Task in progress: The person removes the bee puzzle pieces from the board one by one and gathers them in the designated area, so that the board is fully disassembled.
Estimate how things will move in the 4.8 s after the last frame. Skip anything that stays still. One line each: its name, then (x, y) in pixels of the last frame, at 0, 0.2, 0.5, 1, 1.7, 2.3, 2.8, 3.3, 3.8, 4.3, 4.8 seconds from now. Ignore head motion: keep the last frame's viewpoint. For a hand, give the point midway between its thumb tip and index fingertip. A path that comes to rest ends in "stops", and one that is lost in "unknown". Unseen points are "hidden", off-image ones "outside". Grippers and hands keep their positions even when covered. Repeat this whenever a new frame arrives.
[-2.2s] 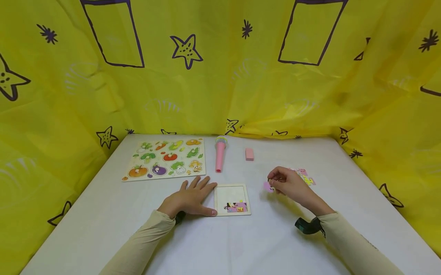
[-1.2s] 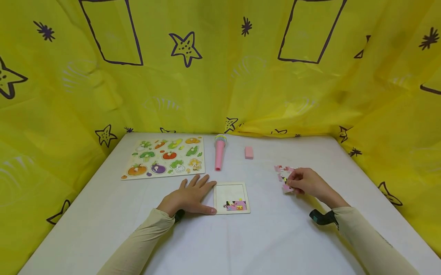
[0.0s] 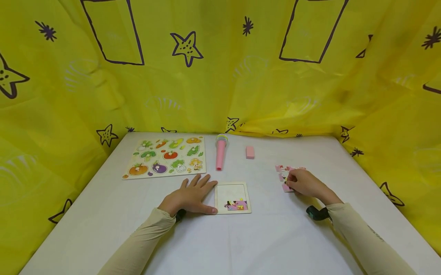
right hand: (291, 185) (291, 185) (291, 185) (280, 180) (253, 184) (237, 198) (235, 205) stops

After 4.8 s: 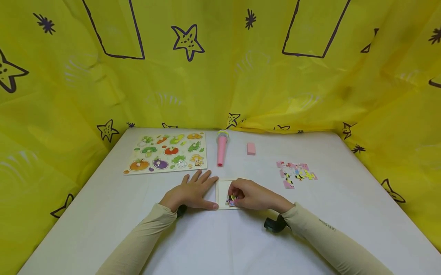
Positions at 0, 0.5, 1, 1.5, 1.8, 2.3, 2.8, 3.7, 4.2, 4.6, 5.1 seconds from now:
pink puzzle piece with dark bee stripes: (232, 201) (230, 201) (231, 198) (245, 194) (265, 186) (296, 181) (303, 184) stops
right hand: (235, 201) (235, 203) (237, 199) (253, 191) (271, 184) (302, 179) (309, 183) (307, 184) (308, 183) (301, 179) (278, 180)

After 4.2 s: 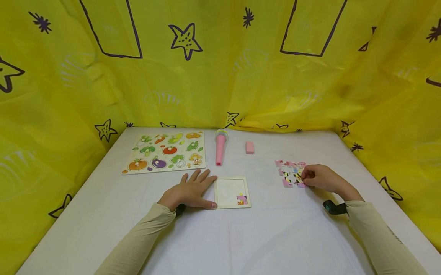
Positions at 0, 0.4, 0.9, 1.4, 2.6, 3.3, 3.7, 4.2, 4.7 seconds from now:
pink puzzle piece with orange honey pot: (242, 199) (242, 199) (242, 199) (242, 199) (242, 199) (243, 198) (249, 195) (268, 185) (297, 177)
right hand: (306, 182) (299, 178) (277, 178) (250, 193) (244, 196) (245, 193) (253, 187) (271, 179) (299, 170)

